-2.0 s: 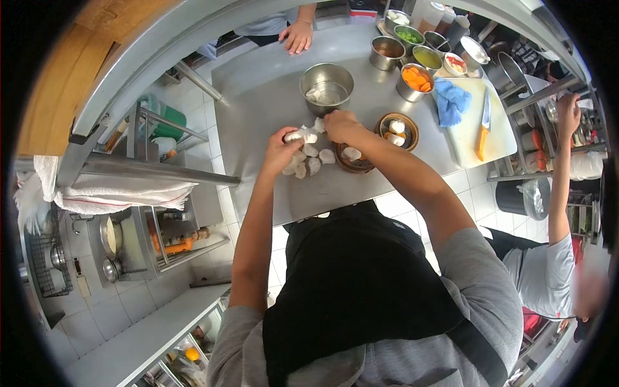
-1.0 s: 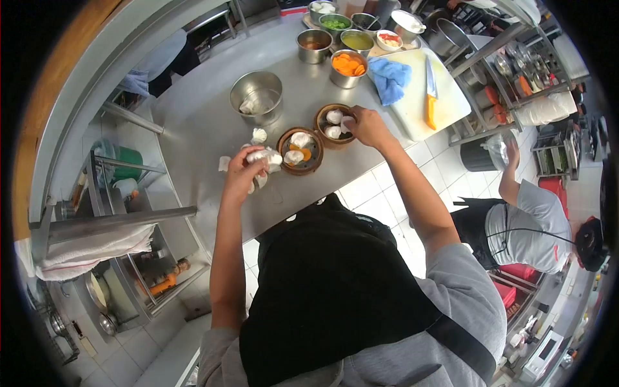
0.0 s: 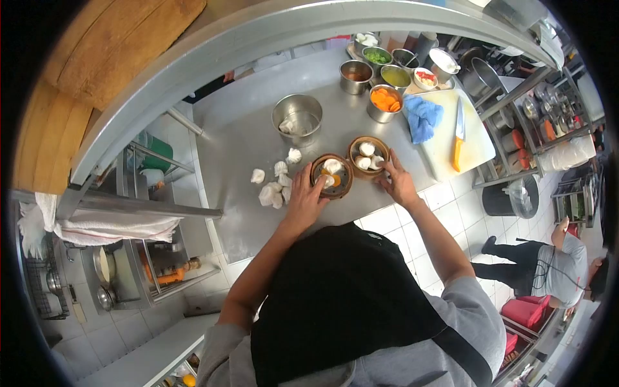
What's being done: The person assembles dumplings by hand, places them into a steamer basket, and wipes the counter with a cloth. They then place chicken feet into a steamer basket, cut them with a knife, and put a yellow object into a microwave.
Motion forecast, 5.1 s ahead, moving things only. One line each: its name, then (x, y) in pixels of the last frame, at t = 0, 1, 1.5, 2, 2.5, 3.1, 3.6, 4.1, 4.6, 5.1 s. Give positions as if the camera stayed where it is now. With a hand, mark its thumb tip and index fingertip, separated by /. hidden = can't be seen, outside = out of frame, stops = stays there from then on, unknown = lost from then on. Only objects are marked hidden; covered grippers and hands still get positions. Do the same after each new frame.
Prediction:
steel pot: (297, 119) (297, 119) (297, 119) (297, 119) (297, 119) (297, 119) (295, 120) (251, 204) (186, 289) (152, 297)
bamboo steamer with dumplings on carrot slices: (331, 176) hidden hidden hidden hidden (241, 134) stops
bamboo steamer with three white dumplings: (368, 157) hidden hidden hidden hidden hidden (295, 84) (295, 84) (295, 84) hidden
white dumpling: hidden hidden hidden hidden hidden (318, 150) (302, 130) hidden hidden hidden
handful of white dumplings: hidden hidden hidden hidden hidden hidden hidden hidden (206, 271) (230, 288)
left hand: (327, 199)/(325, 175) (272, 190)/(259, 171) (247, 169)/(240, 164) (248, 171)/(241, 168) (279, 152)/(273, 142) (275, 133)/(267, 135) (271, 120)/(266, 126) (233, 205)/(224, 201) (174, 293)/(180, 293) (163, 304)/(166, 296)
right hand: (380, 179)/(381, 163) (353, 105)/(352, 92) (370, 129)/(370, 113) (362, 113)/(362, 99) unknown

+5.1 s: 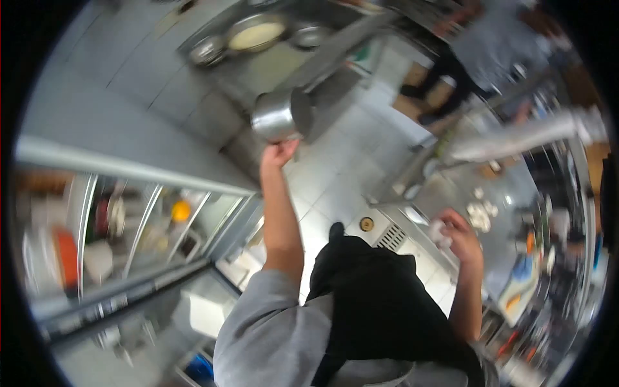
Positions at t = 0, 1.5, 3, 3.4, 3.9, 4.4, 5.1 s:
steel pot: (282, 114) (510, 249) stops
stuck-together white dumplings: (473, 247) (473, 247) (510, 257) (516, 259) (513, 260) (509, 265) (509, 265)
handful of white dumplings: (440, 232) (508, 256) stops
left hand: (277, 132)/(286, 130) (505, 228)/(503, 222) (504, 255)/(510, 248) (516, 258)/(524, 251) (509, 262)/(516, 253) (505, 266)/(512, 258) (507, 268)/(513, 259)
right hand: (442, 229)/(437, 218) (474, 262)/(484, 247) (518, 263)/(515, 254) (519, 262)/(517, 254) (516, 263)/(514, 255) (512, 269)/(511, 259) (510, 269)/(509, 261)

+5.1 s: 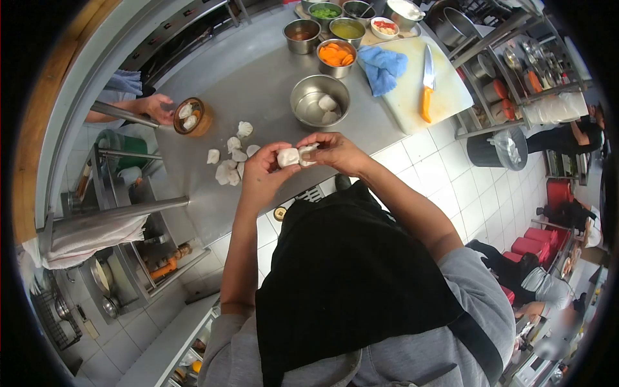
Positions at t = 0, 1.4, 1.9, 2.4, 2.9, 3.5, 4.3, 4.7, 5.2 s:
clump of white dumplings: (229, 171) (229, 171) (229, 171) (227, 170) (213, 181) (212, 183) (211, 182) (212, 185) (208, 188)
stuck-together white dumplings: (296, 156) (323, 106) hidden hidden hidden hidden hidden hidden hidden
left hand: (297, 165)/(291, 143) (314, 100)/(302, 95) (312, 101)/(308, 94) (229, 170)/(216, 161) (218, 182)/(211, 171) (212, 177)/(214, 170) (209, 173)/(213, 172) (209, 174)/(213, 172) (197, 181)/(201, 174)
right hand: (306, 153)/(299, 145) (324, 104)/(319, 98) (323, 113)/(317, 104) (251, 161)/(239, 153) (222, 176)/(209, 160) (216, 185)/(209, 169) (216, 182)/(210, 168) (214, 179)/(211, 168) (211, 168)/(211, 161)

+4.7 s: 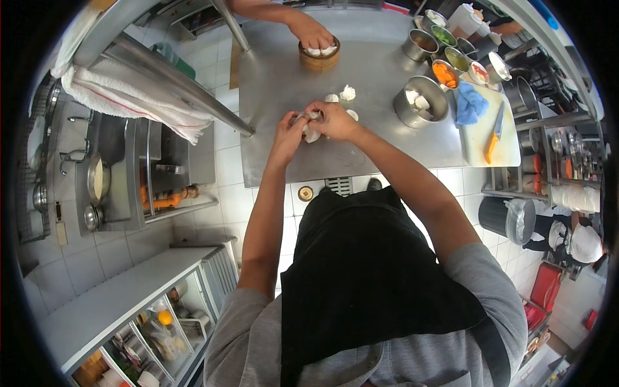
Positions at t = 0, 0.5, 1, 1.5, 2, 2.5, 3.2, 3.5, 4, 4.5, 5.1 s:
clump of white dumplings: (309, 124) (302, 125) (309, 118) (316, 123) (317, 124) (319, 121) (319, 120) (321, 122) (318, 119) (321, 113) (352, 119)
left hand: (307, 113)/(307, 114) (289, 113)/(294, 110) (306, 111)/(303, 110) (309, 116)/(312, 113) (303, 113)/(305, 111) (317, 121)/(316, 118) (318, 121)/(316, 120) (319, 121)/(318, 121) (317, 120)/(317, 119) (318, 109)/(317, 101) (343, 121)/(343, 107)
right hand: (310, 120)/(309, 109) (314, 108)/(311, 103) (307, 121)/(312, 108) (315, 125)/(317, 112) (323, 115)/(321, 103) (320, 133)/(317, 117) (320, 131)/(321, 113) (324, 130)/(323, 115) (320, 128)/(321, 112) (323, 126)/(322, 104) (356, 120)/(350, 107)

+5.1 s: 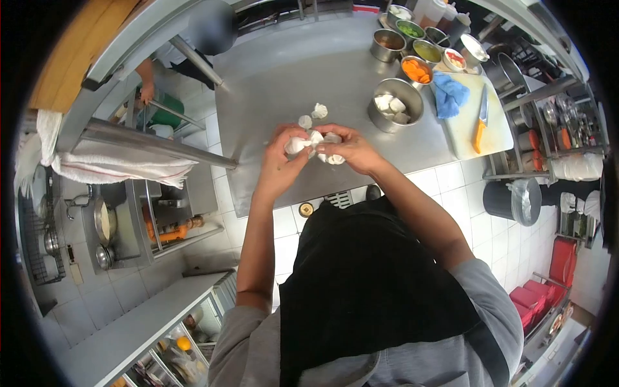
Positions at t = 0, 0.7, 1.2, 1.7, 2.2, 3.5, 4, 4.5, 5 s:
blue cloth: (450, 96) (450, 96) (450, 96) (450, 96) (450, 96) (450, 96) (450, 96) (448, 93) (437, 94)
clump of white dumplings: (314, 144) (325, 143) (333, 147) (336, 150) (353, 135) (392, 106) stops
pleated white dumpling: (319, 111) (319, 111) (319, 111) (319, 111) (319, 111) (320, 111) (348, 112) hidden hidden
white dumpling: hidden hidden hidden hidden hidden (309, 149) (300, 140) (318, 132) (383, 94)
left hand: (308, 147)/(305, 133) (319, 146)/(320, 134) (327, 146)/(328, 136) (327, 149)/(328, 140) (299, 136)/(296, 126) (287, 139)/(283, 140) (315, 147)/(305, 139) (323, 141)/(320, 127) (393, 99)/(380, 88)
right hand: (320, 143)/(315, 130) (328, 145)/(321, 132) (337, 144)/(328, 131) (338, 140)/(327, 130) (362, 122)/(343, 112) (324, 115)/(318, 95) (348, 114)/(345, 102) (445, 93)/(450, 81) (447, 98)/(447, 90)

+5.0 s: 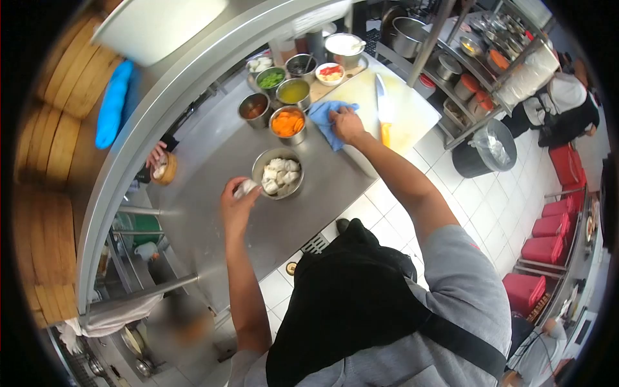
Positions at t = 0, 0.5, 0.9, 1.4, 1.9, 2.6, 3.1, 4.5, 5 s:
steel pot: (278, 174) (270, 175) (242, 245) (199, 299) (174, 190) (276, 159) stops
bamboo steamer with four dumplings: (163, 168) (163, 168) (163, 168) (163, 168) (163, 168) (227, 210) (217, 200) (200, 194) (193, 183)
blue cloth: (331, 120) (339, 172) (305, 197) (231, 175) (276, 235) (301, 218) (238, 204) (257, 291) (205, 267)
clump of white dumplings: (280, 175) (277, 176) (244, 243) (197, 298) (172, 196) (268, 163) stops
left hand: (256, 186)/(246, 180) (255, 180)/(255, 186) (224, 260)/(228, 263) (192, 317)/(196, 317) (167, 204)/(172, 201) (206, 189)/(200, 183) (185, 211)/(187, 211) (177, 226)/(183, 229) (163, 223)/(169, 224)
right hand: (334, 123)/(331, 115) (338, 176)/(340, 161) (300, 206)/(294, 187) (224, 177)/(221, 164) (278, 237)/(269, 223) (292, 227)/(292, 207) (236, 203)/(229, 189) (258, 283)/(256, 286) (207, 263)/(200, 264)

